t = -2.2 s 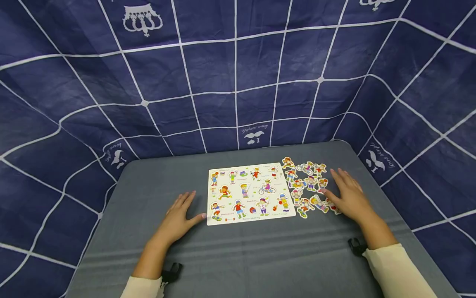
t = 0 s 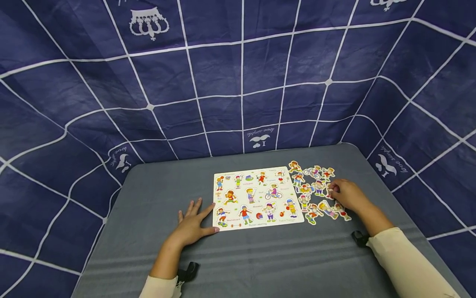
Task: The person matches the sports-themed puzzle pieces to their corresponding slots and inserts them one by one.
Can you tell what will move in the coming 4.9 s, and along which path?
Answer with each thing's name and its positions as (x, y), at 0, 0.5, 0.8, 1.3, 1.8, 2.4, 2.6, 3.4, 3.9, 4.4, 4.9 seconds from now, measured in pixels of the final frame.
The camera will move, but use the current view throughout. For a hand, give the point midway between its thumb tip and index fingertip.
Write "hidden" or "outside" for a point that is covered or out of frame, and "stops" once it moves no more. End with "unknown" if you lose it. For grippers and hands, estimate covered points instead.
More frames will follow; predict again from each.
basketball player puzzle piece: (331, 190) (330, 190) (330, 190) (330, 189) (325, 186) (312, 183) (304, 182) (279, 179) (266, 179) (251, 181) (239, 182)
right hand: (331, 193) (332, 193) (332, 192) (331, 190) (326, 188) (310, 186) (304, 184) (277, 181) (263, 181) (248, 183) (235, 184)

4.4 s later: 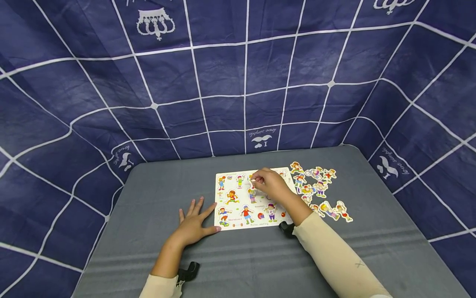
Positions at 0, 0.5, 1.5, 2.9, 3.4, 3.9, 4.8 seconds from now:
basketball player puzzle piece: (254, 180) (241, 181) (223, 183) stops
right hand: (250, 183) (237, 184) (221, 185) (218, 185) (220, 183) (223, 180) (240, 176)

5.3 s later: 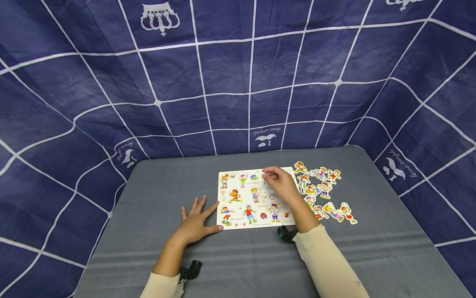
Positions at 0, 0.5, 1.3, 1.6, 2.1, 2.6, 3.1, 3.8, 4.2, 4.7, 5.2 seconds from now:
roller skater puzzle piece: (303, 181) (303, 181) (303, 181) (303, 181) (303, 181) (302, 180) (305, 178) (301, 174) (292, 178) (281, 187) (266, 197)
right hand: (261, 175) (276, 176) (300, 178) (302, 180) (303, 181) (303, 181) (306, 179) (302, 174) (294, 179) (280, 188) (264, 200)

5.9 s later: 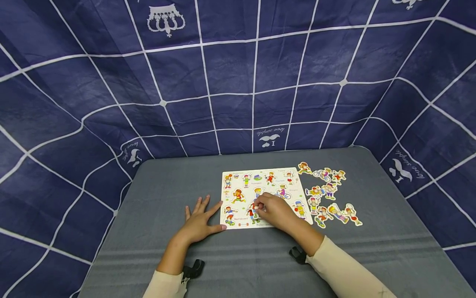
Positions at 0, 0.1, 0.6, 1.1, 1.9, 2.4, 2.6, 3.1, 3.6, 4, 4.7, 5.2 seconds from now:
right hand: (253, 211) (253, 212) (251, 215) (249, 217) (251, 218) (251, 214) (255, 207) (276, 199) (303, 200) (317, 207) (324, 216) (324, 216)

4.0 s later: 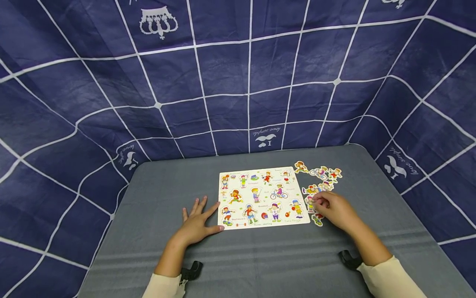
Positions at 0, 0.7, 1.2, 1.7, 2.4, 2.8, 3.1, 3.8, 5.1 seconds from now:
skateboarder puzzle piece: (318, 218) (318, 218) (319, 216) (318, 213) (307, 210) (293, 210) (280, 211) (255, 214) (228, 215)
right hand: (314, 205) (320, 215) (321, 215) (320, 211) (307, 207) (292, 207) (279, 209) (251, 213) (224, 217)

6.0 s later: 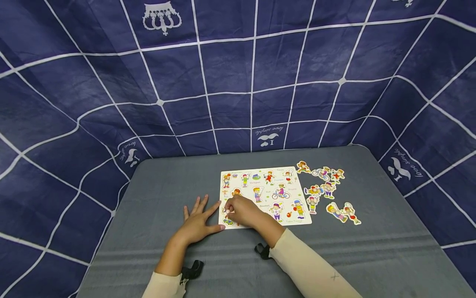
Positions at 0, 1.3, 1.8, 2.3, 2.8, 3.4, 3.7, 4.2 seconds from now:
right hand: (224, 217) (249, 198) (269, 196) (290, 198) (307, 199) (313, 206) stops

